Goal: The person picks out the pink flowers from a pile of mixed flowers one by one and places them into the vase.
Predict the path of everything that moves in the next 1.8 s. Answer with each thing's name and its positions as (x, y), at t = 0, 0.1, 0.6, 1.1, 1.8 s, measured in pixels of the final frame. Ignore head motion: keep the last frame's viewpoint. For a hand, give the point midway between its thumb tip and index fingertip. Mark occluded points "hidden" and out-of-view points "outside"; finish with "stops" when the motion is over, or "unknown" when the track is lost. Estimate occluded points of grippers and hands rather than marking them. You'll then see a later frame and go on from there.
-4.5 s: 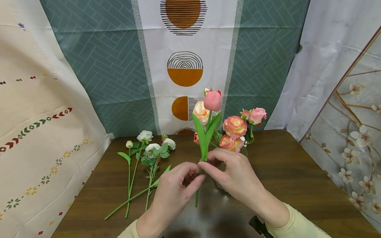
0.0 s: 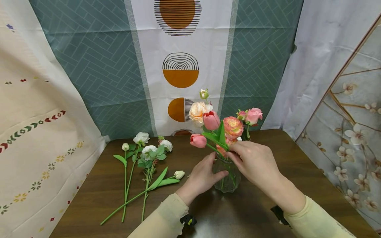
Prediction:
pink tulip with green leaves: (221, 143) (221, 143) (218, 147) stops

